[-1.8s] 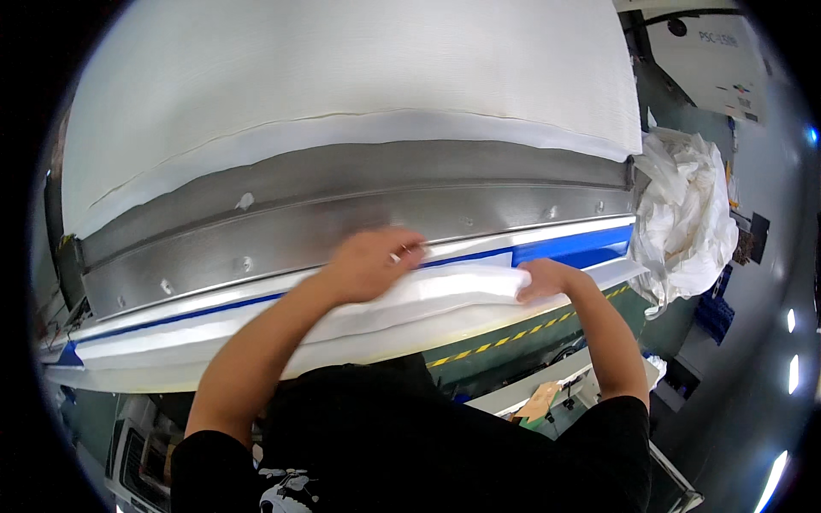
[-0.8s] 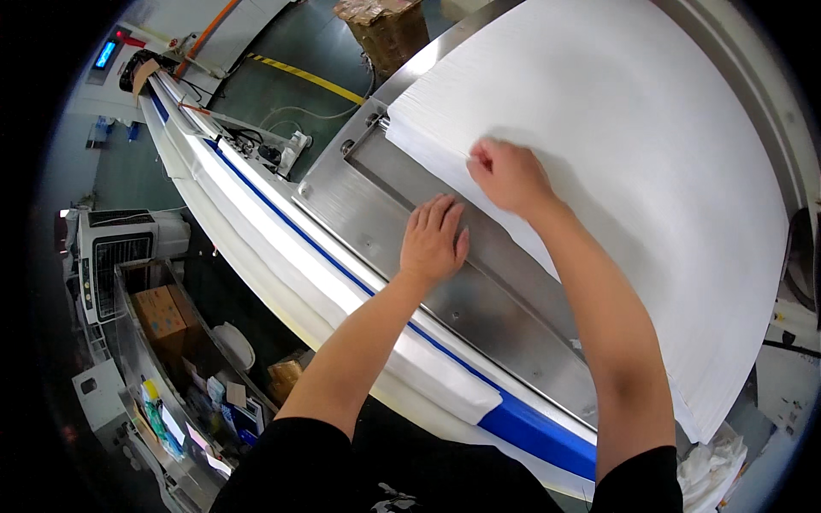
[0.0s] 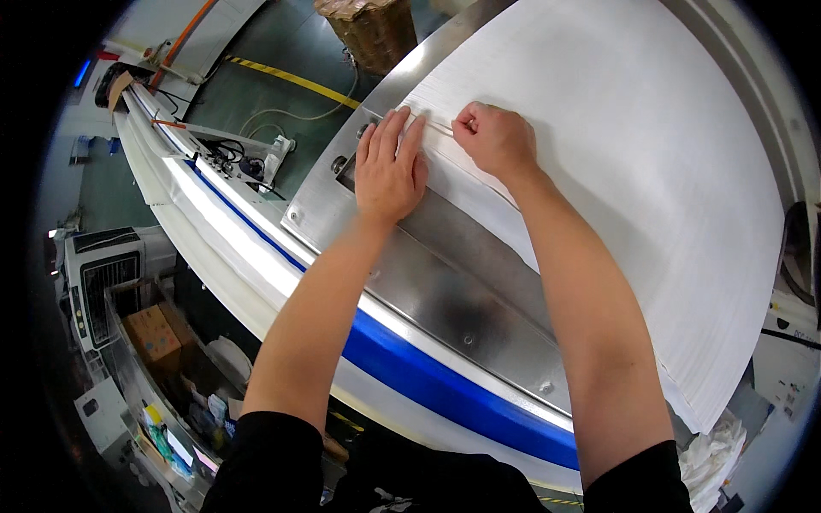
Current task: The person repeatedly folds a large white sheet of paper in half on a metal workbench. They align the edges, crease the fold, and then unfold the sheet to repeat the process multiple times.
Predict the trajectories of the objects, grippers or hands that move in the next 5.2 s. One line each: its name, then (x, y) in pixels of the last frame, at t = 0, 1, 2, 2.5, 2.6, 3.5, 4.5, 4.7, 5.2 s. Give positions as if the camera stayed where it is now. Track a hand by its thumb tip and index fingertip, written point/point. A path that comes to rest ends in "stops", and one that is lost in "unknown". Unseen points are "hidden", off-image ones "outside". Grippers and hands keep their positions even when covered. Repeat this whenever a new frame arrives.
long bundle of folded white paper: hidden (514, 232) (555, 279) (604, 329) (610, 334) (639, 366) (507, 437) (489, 426) (480, 416)
left hand: (419, 155)/(423, 121) (401, 164)/(414, 141) (382, 177)/(402, 153) (366, 142)/(378, 138) (351, 126)/(361, 124) (332, 115)/(345, 110) (262, 284)/(257, 278) (254, 240)/(249, 235) (412, 279)/(411, 264)
right hand: (460, 124)/(467, 123) (467, 147)/(469, 140) (473, 216)/(487, 213) (680, 386)/(670, 394) (689, 396)/(679, 403) (703, 450)/(705, 439) (643, 492)/(642, 493) (637, 490)/(636, 493) (610, 486)/(612, 473)

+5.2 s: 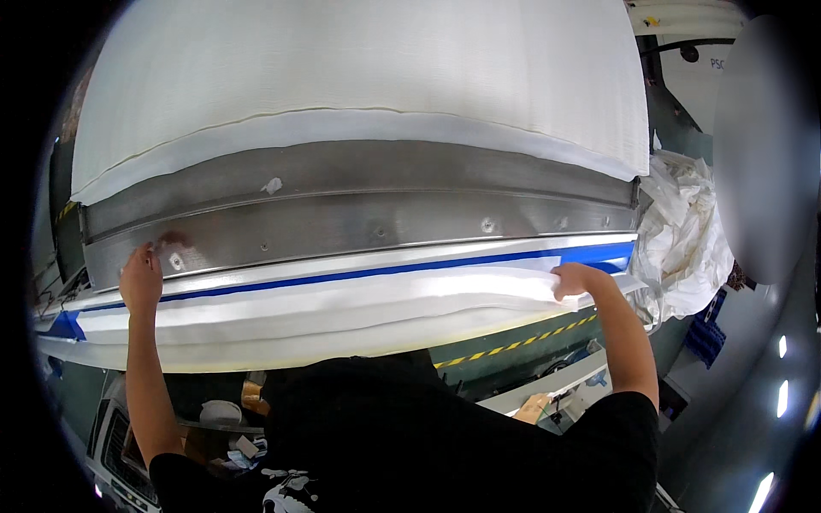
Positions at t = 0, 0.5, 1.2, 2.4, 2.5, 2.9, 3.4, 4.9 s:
long bundle of folded white paper: hidden hidden hidden hidden hidden hidden (254, 138) (362, 185)
left hand: (147, 254)/(146, 244) (132, 231)/(119, 221) (130, 210)/(114, 201) (92, 183)/(91, 189) (92, 182)/(91, 188) (85, 196)/(73, 194) (99, 202)/(92, 191) (81, 222)/(86, 211)
right hand: (557, 296)/(552, 278) (517, 256)/(527, 253) (105, 160)/(113, 154) (101, 163)/(110, 153) (99, 162)/(108, 152) (103, 154)/(111, 145) (101, 157)/(110, 146) (638, 192)/(634, 181)

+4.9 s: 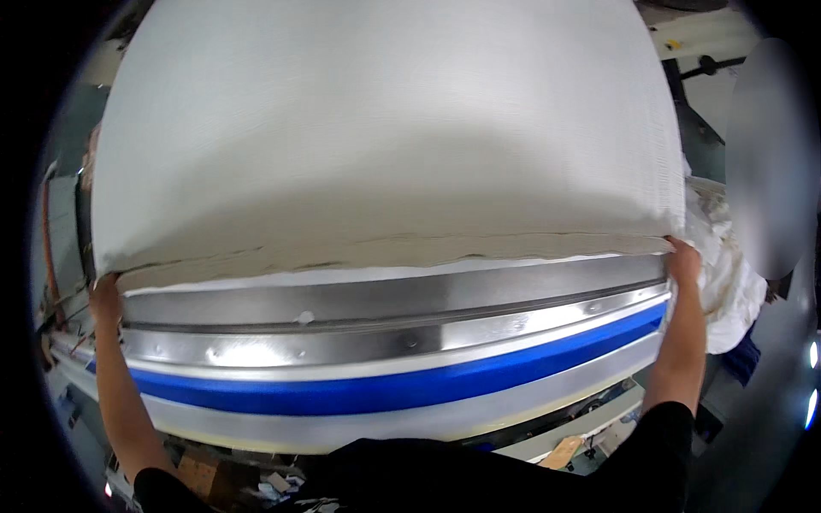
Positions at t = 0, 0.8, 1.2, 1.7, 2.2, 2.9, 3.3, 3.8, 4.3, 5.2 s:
long bundle of folded white paper: (391, 256) (386, 382) (357, 388) (384, 396) (325, 397) (325, 397) (325, 397) (325, 397) (325, 397) hidden
long bundle of folded white paper: hidden hidden hidden hidden hidden hidden hidden (167, 266) (203, 264) (410, 247)
left hand: (106, 290)/(110, 278) (150, 411)/(153, 405) (157, 391)/(155, 391) (210, 348)/(208, 334) (192, 335)/(184, 321) (172, 300)/(156, 288) (174, 302)/(158, 288) (122, 278)/(102, 261) (128, 293)/(117, 280) (103, 283)/(102, 270)
right hand: (671, 251)/(667, 238) (664, 336)/(662, 331) (654, 343)/(657, 343) (610, 361)/(611, 345) (576, 347)/(584, 337) (138, 263)/(142, 253) (115, 238)/(121, 234) (118, 234)/(123, 226) (139, 279)/(145, 268) (644, 218)/(642, 227)

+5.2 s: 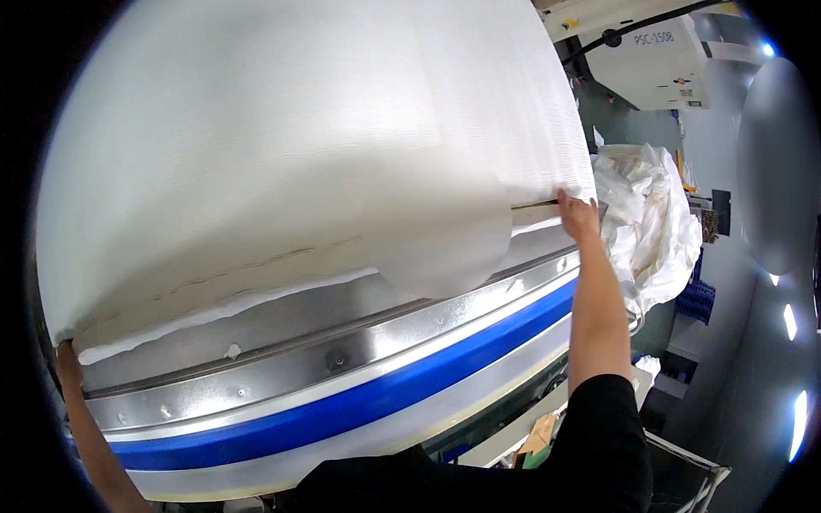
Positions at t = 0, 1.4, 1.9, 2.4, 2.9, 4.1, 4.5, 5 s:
long bundle of folded white paper: (327, 269) (344, 405) (298, 417) (371, 399) (389, 387) (247, 435) stops
left hand: (69, 348)/(67, 335) (136, 471)/(136, 464) (112, 443)/(112, 441) (158, 397)/(152, 382) (371, 384)/(381, 371) (123, 357)/(114, 344) (124, 352)/(111, 341) (129, 352)/(114, 342)
right hand: (561, 197)/(563, 207) (605, 311)/(604, 310) (599, 309)/(602, 310) (591, 321)/(589, 308) (588, 326)/(581, 320) (498, 327)/(502, 324) (241, 328)/(249, 320) (74, 305)/(77, 297)

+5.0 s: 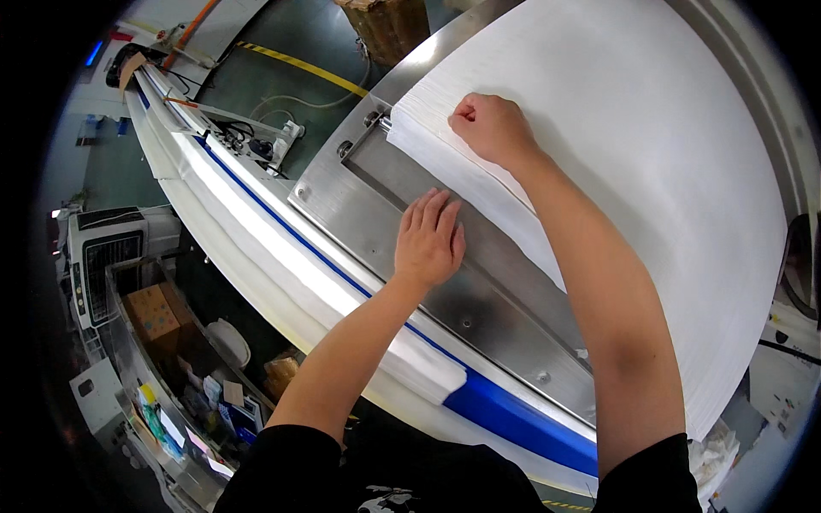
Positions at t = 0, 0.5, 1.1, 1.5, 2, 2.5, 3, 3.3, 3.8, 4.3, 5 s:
long bundle of folded white paper: hidden (508, 220) (517, 230) (580, 299) (617, 350) (613, 351) (626, 390) (543, 431) (506, 422) (461, 400) (508, 419)
left hand: (457, 226)/(457, 202) (419, 149)/(422, 113) (407, 153)/(412, 134) (381, 152)/(404, 130) (333, 106)/(339, 100) (310, 104)/(322, 97) (282, 125)/(299, 121) (227, 247)/(244, 237) (260, 263)/(259, 254) (391, 246)/(401, 228) (592, 460)/(591, 452)
right hand: (458, 118)/(463, 118) (462, 115)/(468, 115) (464, 128)/(468, 129) (634, 334)/(630, 336) (691, 414)/(682, 420) (682, 443)/(686, 434) (688, 479)/(690, 471) (652, 495)/(652, 489) (635, 494)/(634, 497) (628, 499)/(629, 498) (604, 497)/(605, 486)

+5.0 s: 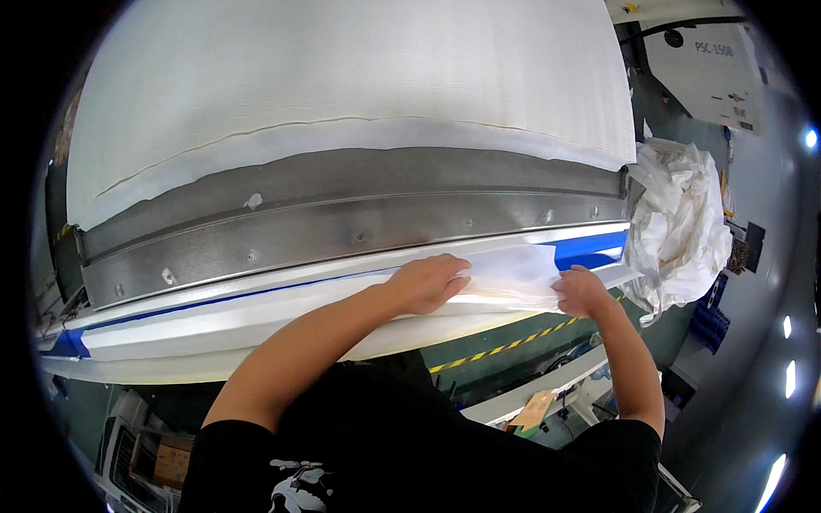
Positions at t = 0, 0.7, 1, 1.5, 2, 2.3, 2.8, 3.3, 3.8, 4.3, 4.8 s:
long bundle of folded white paper: (333, 308) (250, 320) (250, 320) (250, 320) (250, 320) (250, 320) hidden hidden hidden hidden hidden
long bundle of folded white paper: hidden hidden hidden hidden hidden (142, 186) (243, 158) (359, 150) (353, 149) (286, 198) (331, 320)
left hand: (459, 282)/(460, 271) (146, 217)/(142, 209) (135, 227)/(125, 217) (141, 226)/(128, 215) (116, 222)/(98, 210) (102, 217)/(91, 202) (92, 245)/(88, 216) (77, 239)/(79, 229) (69, 250)/(72, 233) (56, 305)/(60, 288) (115, 368)/(116, 364)
right hand: (563, 301)/(556, 288) (510, 267)/(510, 263) (314, 198)/(321, 192) (94, 181)/(100, 172) (96, 174)/(102, 166) (94, 177)/(99, 168) (362, 117)/(383, 130) (589, 137)/(591, 156) (626, 177)/(621, 167) (664, 219)/(659, 207) (620, 274)/(620, 273)

